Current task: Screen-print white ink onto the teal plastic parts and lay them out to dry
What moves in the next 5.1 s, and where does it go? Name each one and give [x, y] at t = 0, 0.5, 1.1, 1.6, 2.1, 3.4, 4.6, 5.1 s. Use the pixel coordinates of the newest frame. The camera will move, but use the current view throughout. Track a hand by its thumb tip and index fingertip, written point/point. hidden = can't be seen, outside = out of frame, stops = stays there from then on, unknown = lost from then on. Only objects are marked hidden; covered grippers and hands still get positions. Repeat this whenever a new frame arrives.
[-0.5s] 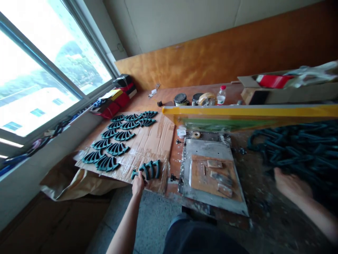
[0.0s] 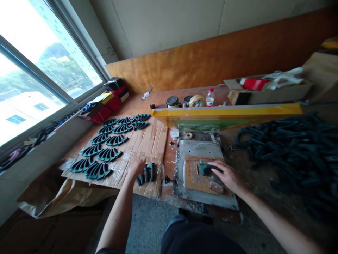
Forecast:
screen-printing frame with green mesh: [222, 117] [205, 165] [198, 168] [199, 168] [216, 125] [209, 122] stops
ink squeegee: hidden [202, 136] [208, 176] [205, 164] hidden hidden hidden hidden
bunch of teal plastic handles: [148, 173] [148, 173] [148, 173] [148, 173] [148, 173] [148, 173] [136, 138] [136, 132]
teal plastic handle: [138, 179] [138, 179] [138, 179] [138, 179] [138, 179] [138, 179] [130, 138] [130, 132]
teal plastic handle: [208, 169] hidden hidden hidden [207, 169] hidden [132, 140] [129, 134]
left hand: [148, 156]/[147, 163] [164, 152]/[171, 156] [172, 172]/[171, 165] [173, 171]/[170, 164] [159, 124]/[168, 126] unknown
right hand: [214, 168]/[208, 165] [231, 154]/[226, 152] [215, 172]/[211, 177] [208, 167]/[202, 163] [215, 160]/[220, 161] [252, 163]/[241, 154] unknown

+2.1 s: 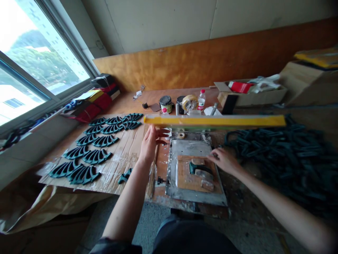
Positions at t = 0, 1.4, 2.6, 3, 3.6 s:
screen-printing frame with green mesh: [209, 126] [201, 122] stops
bunch of teal plastic handles: [128, 174] [128, 174] [126, 138] [127, 132] [128, 135]
teal plastic handle: [123, 179] [123, 179] [121, 138] [121, 132] [121, 136]
teal plastic handle: [199, 168] hidden [123, 141] [120, 134] [118, 136]
teal plastic handle: hidden [239, 163] hidden hidden [198, 167]
right hand: [206, 159]/[211, 160] [239, 161]/[230, 152] unknown

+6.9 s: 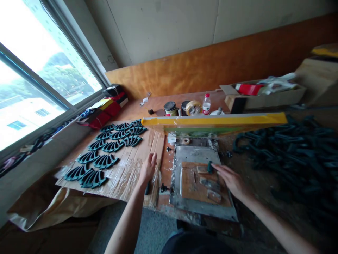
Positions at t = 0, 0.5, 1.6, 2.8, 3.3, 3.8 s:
screen-printing frame with green mesh: [210, 126] [199, 175] [195, 177] [198, 125] [198, 125] [201, 175]
ink squeegee: hidden [199, 145] [201, 168] hidden hidden [200, 143]
teal plastic handle: [212, 168] hidden hidden hidden [143, 190] [143, 190]
left hand: [156, 157]/[157, 155] [160, 166]/[166, 168] [169, 179]/[167, 172] unknown
right hand: [223, 173]/[214, 165] [225, 167]/[220, 166] [202, 174]/[196, 170] [272, 188]/[261, 184] [213, 180]/[207, 175] [225, 164]/[221, 164]

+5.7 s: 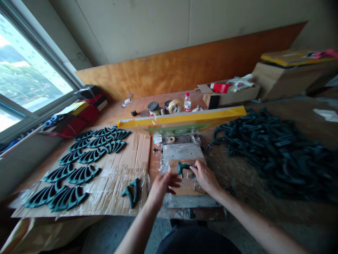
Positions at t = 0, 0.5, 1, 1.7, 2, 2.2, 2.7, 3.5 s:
screen-printing frame with green mesh: [181, 123] [181, 123] [181, 123] [184, 124] [184, 172] [182, 173] [181, 173] hidden
ink squeegee: [183, 140] [183, 140] [183, 140] [183, 140] [183, 140] [184, 151] [191, 171] [182, 132]
teal plastic handle: [185, 167] [157, 184] [119, 205] [119, 205] [119, 205] [119, 205] [119, 205] hidden
teal plastic handle: hidden hidden [204, 169] [185, 172] hidden hidden hidden [189, 176]
right hand: [190, 171]/[192, 173] [250, 159]/[252, 158] [206, 171]/[205, 168] [184, 172]/[182, 173] [206, 154]/[205, 151] [190, 150]/[187, 140] [194, 174]/[193, 180] [200, 135]/[200, 133]

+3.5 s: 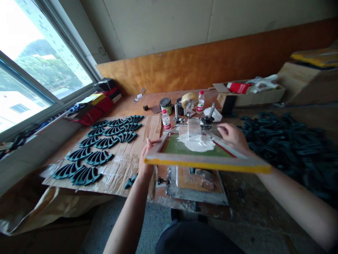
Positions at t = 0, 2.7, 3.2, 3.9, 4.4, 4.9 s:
screen-printing frame with green mesh: hidden [210, 117] [210, 117] [210, 117] [208, 116] [191, 169]
teal plastic handle: hidden [151, 177] [150, 179] [150, 163] stops
teal plastic handle: hidden [143, 177] [143, 179] [144, 163] stops
teal plastic handle: hidden [136, 178] [136, 178] [138, 163] stops
teal plastic handle: [198, 171] [128, 181] [129, 181] [132, 166] stops
teal plastic handle: hidden hidden [209, 166] [195, 169] [194, 168] hidden

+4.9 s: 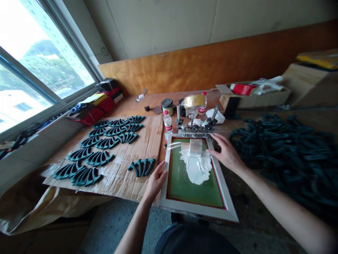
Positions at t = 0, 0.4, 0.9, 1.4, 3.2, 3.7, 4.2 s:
screen-printing frame with green mesh: [193, 172] [192, 171] [192, 172] [209, 136] [202, 127] stops
ink squeegee: [195, 147] [196, 168] [202, 176] [197, 121] stops
teal plastic handle: [151, 166] [151, 166] [151, 166] hidden [151, 163] [134, 149] [131, 150]
teal plastic handle: [146, 167] [146, 167] [146, 167] hidden [145, 163] [128, 147] [126, 148]
teal plastic handle: [140, 167] [140, 167] [140, 167] [140, 167] [139, 164] [124, 148] [122, 148]
teal plastic handle: [134, 169] [134, 169] [134, 169] [134, 169] [132, 167] [118, 147] [117, 148]
teal plastic handle: hidden hidden hidden [201, 170] [127, 172] [114, 150] [112, 150]
left hand: [167, 170]/[166, 163] [167, 173]/[165, 165] [168, 171]/[165, 165] [148, 131]/[162, 132] [150, 170]/[143, 167] [131, 155]/[128, 151] [130, 154]/[125, 147]
right hand: [210, 148]/[211, 137] [202, 167]/[200, 171] [203, 177]/[199, 177] [219, 144]/[221, 148] unknown

